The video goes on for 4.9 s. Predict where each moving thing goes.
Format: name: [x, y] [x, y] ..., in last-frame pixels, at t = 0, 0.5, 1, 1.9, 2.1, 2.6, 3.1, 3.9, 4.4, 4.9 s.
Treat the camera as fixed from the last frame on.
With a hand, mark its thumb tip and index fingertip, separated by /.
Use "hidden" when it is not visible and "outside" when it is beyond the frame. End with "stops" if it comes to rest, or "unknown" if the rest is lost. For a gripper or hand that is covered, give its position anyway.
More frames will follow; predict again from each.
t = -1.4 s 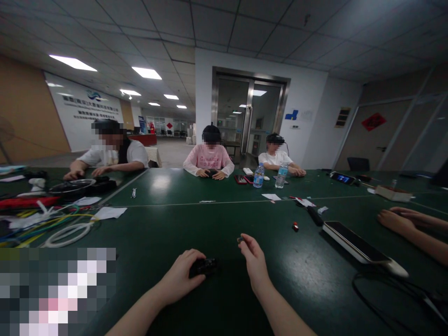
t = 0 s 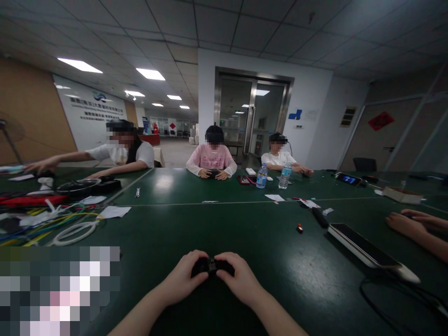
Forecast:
black wireless mouse: [211, 266] [215, 256] [210, 263] [208, 276] [206, 278] [209, 274] [209, 276] [215, 265] stops
left hand: [206, 274]/[210, 260] [197, 242]/[211, 243] [201, 254]/[216, 251] [204, 262]/[216, 260] [204, 262]/[215, 265] [209, 264]/[217, 265] [207, 264]/[217, 260] [209, 261]/[222, 260] [207, 262]/[219, 256] [207, 262]/[219, 254]
right hand: [220, 274]/[215, 258] [224, 263]/[222, 248] [221, 272]/[215, 252] [221, 287]/[210, 270] [217, 289]/[207, 274] [218, 286]/[210, 277] [217, 289]/[209, 278] [222, 274]/[218, 263] [221, 277]/[216, 267] [220, 280]/[214, 270]

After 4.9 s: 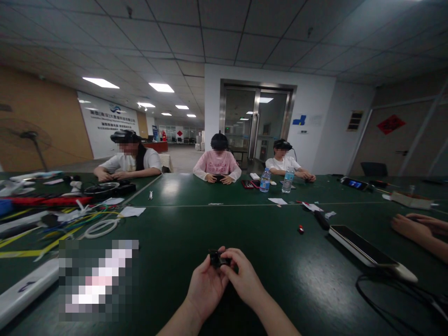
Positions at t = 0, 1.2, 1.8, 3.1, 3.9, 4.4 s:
right hand: [225, 269]/[220, 261] [245, 245]/[243, 240] [245, 246]/[243, 241] [228, 259]/[225, 252] [226, 275]/[218, 262] [229, 271]/[222, 252]

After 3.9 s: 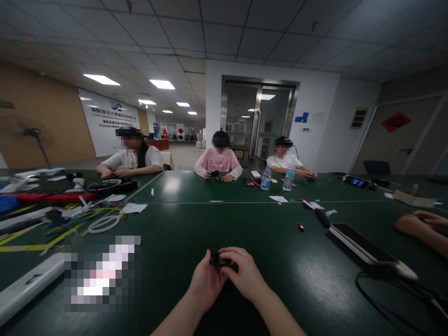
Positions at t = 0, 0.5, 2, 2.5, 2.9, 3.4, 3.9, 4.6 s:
left hand: [214, 250]/[225, 250] [212, 248]/[223, 249] [211, 271]/[213, 254] stops
right hand: [226, 270]/[218, 258] [229, 266]/[222, 248] [225, 273]/[221, 255] [221, 272]/[218, 259] [222, 271]/[218, 261] [221, 271]/[218, 261] [221, 272]/[219, 263] [227, 258]/[226, 252]

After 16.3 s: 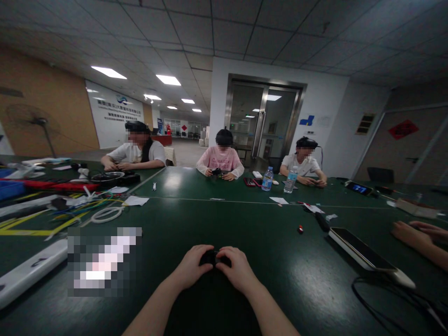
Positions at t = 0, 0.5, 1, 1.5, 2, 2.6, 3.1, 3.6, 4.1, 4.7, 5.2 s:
black wireless mouse: [213, 259] [215, 259] [213, 259] [215, 252] [218, 256] [220, 256] [219, 251] [216, 253] [216, 253] [217, 252] [209, 258]
tiny USB receiver: hidden [226, 253] [246, 240] [238, 242] hidden hidden hidden hidden hidden hidden hidden
left hand: [210, 267]/[213, 249] [210, 266]/[213, 250] [209, 266]/[213, 250] [215, 263]/[216, 246] [217, 266]/[218, 251] [216, 263]/[218, 250] [217, 258]/[216, 246] [218, 264]/[220, 246] [220, 265]/[220, 248] [210, 243]/[221, 239] [206, 241]/[220, 247]
right hand: [219, 266]/[216, 259] [227, 257]/[225, 251] [246, 244]/[245, 236] [238, 247]/[236, 239] [222, 265]/[218, 256] [225, 265]/[220, 249] [225, 256]/[225, 244] [224, 258]/[223, 246] [223, 261]/[220, 250] [219, 260]/[216, 251] [214, 269]/[209, 256]

